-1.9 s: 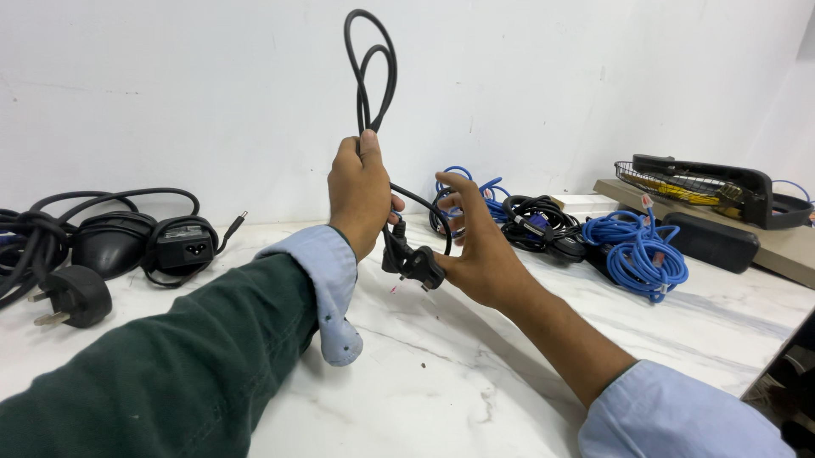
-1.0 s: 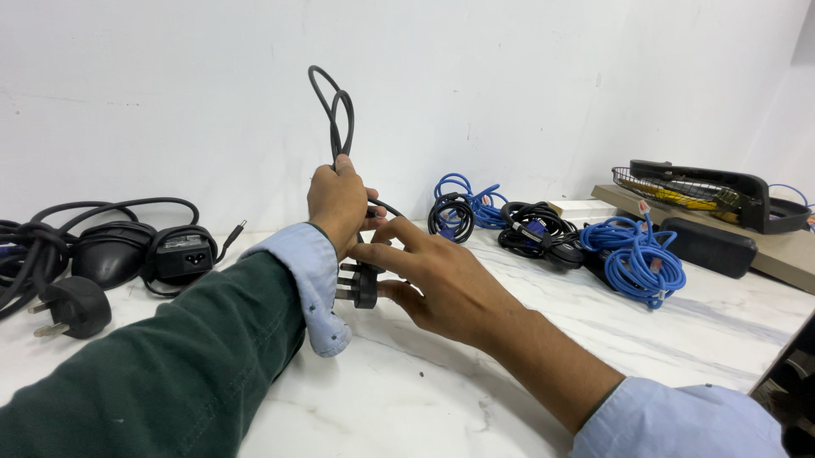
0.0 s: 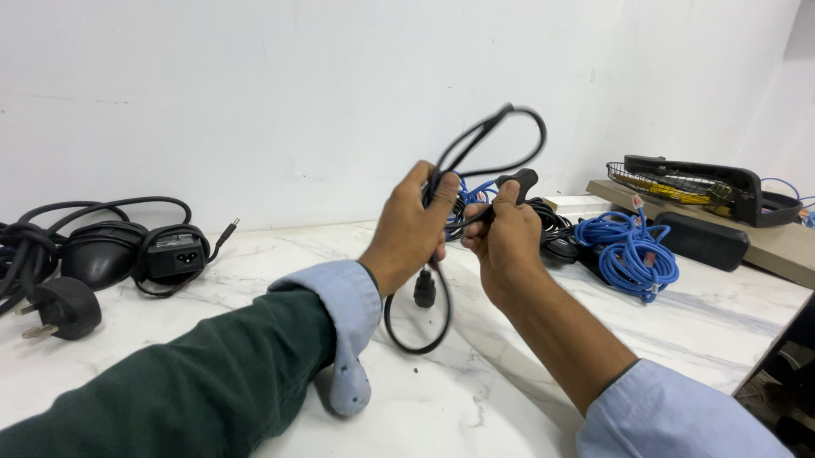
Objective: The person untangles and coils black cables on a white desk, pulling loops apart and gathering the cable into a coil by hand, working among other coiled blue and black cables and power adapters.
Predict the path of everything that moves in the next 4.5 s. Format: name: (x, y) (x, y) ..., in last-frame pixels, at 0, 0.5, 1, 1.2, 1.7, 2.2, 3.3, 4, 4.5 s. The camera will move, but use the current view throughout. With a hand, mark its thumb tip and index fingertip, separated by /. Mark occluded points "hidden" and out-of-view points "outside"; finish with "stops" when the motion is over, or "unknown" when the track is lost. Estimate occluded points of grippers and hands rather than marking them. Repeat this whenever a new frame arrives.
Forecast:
black power cord with three-pin plug: (436, 216) (485, 252) (443, 264) (431, 252) (413, 257) (408, 235) (409, 233) (424, 238) (430, 235)
left hand: (457, 174)/(450, 197) (524, 235)/(519, 261) (455, 265)/(420, 278) (436, 256)/(399, 248) (425, 277)/(390, 281) (413, 247)/(390, 256) (406, 227)/(392, 236) (414, 224)/(421, 248) (432, 221)/(430, 243)
right hand: (514, 179)/(487, 204) (496, 196)/(493, 219) (487, 205)/(486, 205) (478, 199)/(469, 205) (458, 207)/(444, 223) (449, 225)/(474, 194) (422, 252)/(414, 253) (438, 242)/(419, 248) (427, 256)/(423, 249)

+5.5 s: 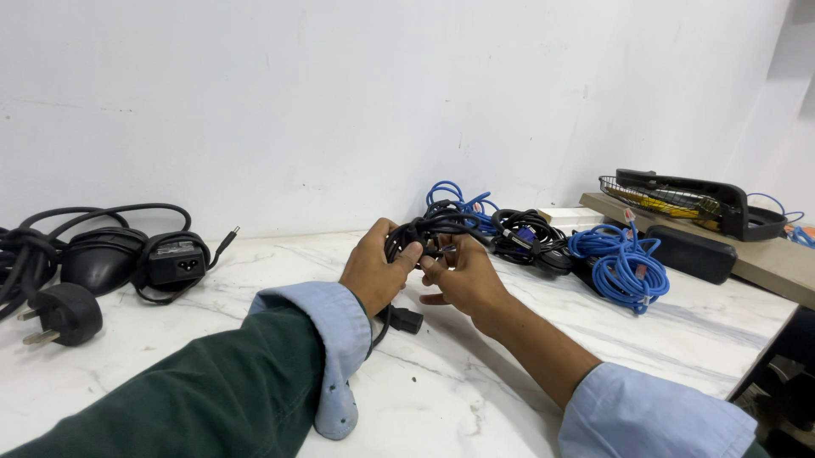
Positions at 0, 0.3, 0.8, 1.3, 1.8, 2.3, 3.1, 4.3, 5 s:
left hand: (416, 244)/(405, 247) (416, 247)/(403, 246) (431, 257)/(406, 252) (424, 260)/(409, 249) (423, 259)/(407, 248) (425, 261)/(406, 250) (420, 253)/(403, 251) (414, 254)/(400, 246) (416, 246)/(400, 238)
right hand: (422, 260)/(429, 252) (432, 254)/(425, 244) (435, 249)/(429, 255) (427, 254)/(435, 265) (436, 263)/(435, 260) (439, 257)/(439, 252) (443, 247)/(437, 251) (424, 254)/(427, 247) (423, 249)/(428, 247)

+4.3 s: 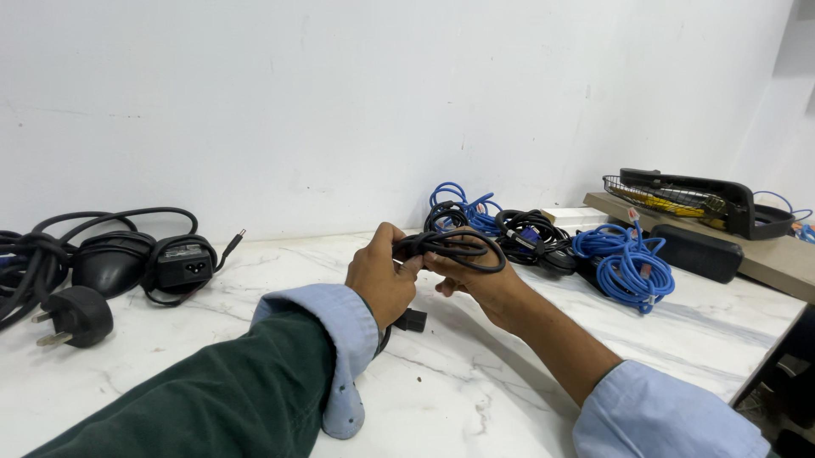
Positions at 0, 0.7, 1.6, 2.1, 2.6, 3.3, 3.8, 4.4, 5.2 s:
black power cord with three-pin plug: (418, 247) (417, 242) (419, 245) (419, 245) (412, 257) (409, 255) (409, 247) (402, 254) (405, 257)
left hand: (418, 258)/(404, 250) (420, 251)/(404, 243) (414, 256)/(400, 240) (412, 260)/(407, 247) (403, 271)/(385, 259) (394, 270)/(392, 247) (397, 225)/(396, 234) (398, 224)/(375, 235) (398, 227)/(388, 234)
right hand: (429, 258)/(431, 252) (427, 253)/(432, 251) (424, 263)/(429, 246) (431, 246)/(435, 246) (415, 263)/(428, 260) (407, 275)/(429, 247) (430, 266)/(442, 255) (410, 281)/(430, 295) (396, 265)/(414, 229)

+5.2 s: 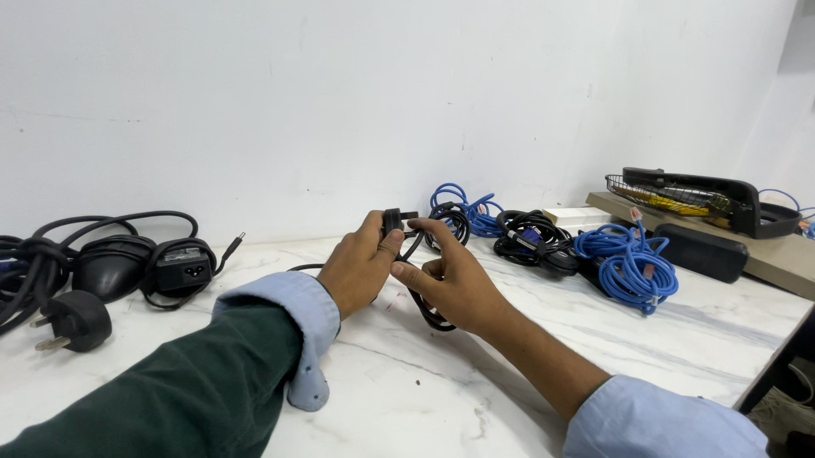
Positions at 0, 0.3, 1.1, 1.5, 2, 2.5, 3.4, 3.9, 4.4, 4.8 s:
black power cord with three-pin plug: (405, 258) (405, 254) (394, 245) (399, 241) (397, 270) (419, 266) (446, 286) (454, 280) (439, 265) (445, 258)
left hand: (398, 229)/(388, 236) (397, 214)/(382, 211) (408, 208)/(393, 216) (414, 191)/(405, 208) (426, 260)/(403, 240) (439, 276)/(429, 273) (447, 319)/(425, 325) (460, 304)/(436, 327) (418, 296)/(422, 260) (442, 291)/(429, 272)
right hand: (396, 267)/(414, 230) (399, 252)/(414, 243) (395, 261)/(419, 223) (407, 256)/(411, 229) (392, 290)/(408, 272) (450, 278)/(455, 283) (463, 272)/(482, 278) (463, 255)/(474, 248) (426, 276)/(453, 258) (444, 262)/(461, 257)

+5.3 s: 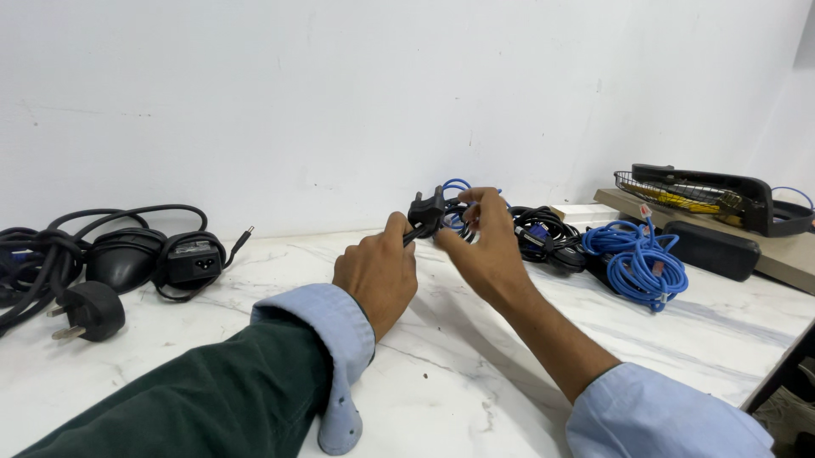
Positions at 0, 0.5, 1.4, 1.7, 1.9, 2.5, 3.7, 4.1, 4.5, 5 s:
black power cord with three-pin plug: (422, 228) (425, 240) (398, 233) (419, 239) (421, 250) (435, 260) (437, 271) (404, 257) (338, 266) (321, 277)
left hand: (413, 249)/(404, 241) (430, 216)/(413, 223) (420, 232)/(410, 239) (443, 251)/(424, 262) (445, 260)/(424, 267) (457, 276)/(447, 269) (467, 284)/(453, 268) (420, 270)/(404, 241) (352, 260)/(323, 256) (393, 266)/(381, 241)
right hand: (436, 240)/(466, 198) (452, 227)/(443, 220) (413, 270)/(421, 255) (430, 268)/(443, 280) (416, 285)/(432, 288) (424, 289)/(433, 267) (424, 272)/(432, 258) (409, 292)/(437, 251) (400, 296)/(424, 260) (435, 280)/(434, 272)

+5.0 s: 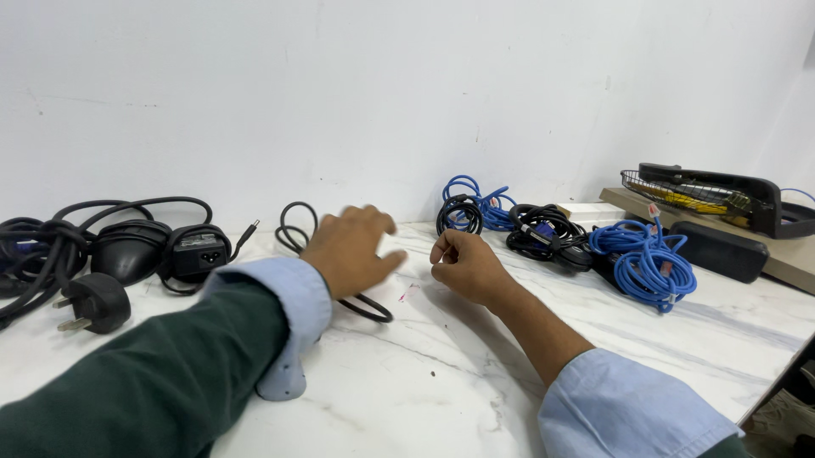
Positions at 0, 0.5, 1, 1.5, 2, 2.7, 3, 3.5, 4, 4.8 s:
black power cord with three-pin plug: (325, 270) (277, 270) (215, 305) (170, 318) (175, 292) stops
small coiled black VGA cable: (460, 219) (460, 219) (460, 219) (460, 219) (460, 219) (460, 219) (460, 219) (466, 213) (462, 213) (442, 250)
black power adapter with wrapped cable: (199, 256) (199, 256) (184, 241) (155, 243) (151, 247) (146, 254) stops
left hand: (397, 260)/(385, 234) (348, 272)/(346, 264) (259, 292)/(269, 295) (194, 311)/(214, 303) (348, 347)/(329, 326) (475, 295)/(464, 274) (472, 301)/(467, 277) (473, 304)/(484, 249) (467, 301)/(446, 252) (426, 268)/(409, 241)
right hand: (438, 273)/(437, 266) (429, 267)/(428, 267) (424, 270)/(424, 273) (423, 272)/(423, 275) (426, 276)/(426, 276) (487, 241)/(487, 238) (480, 237)/(479, 238) (455, 252)/(474, 229) (471, 234)/(481, 222) (453, 227)/(439, 217)

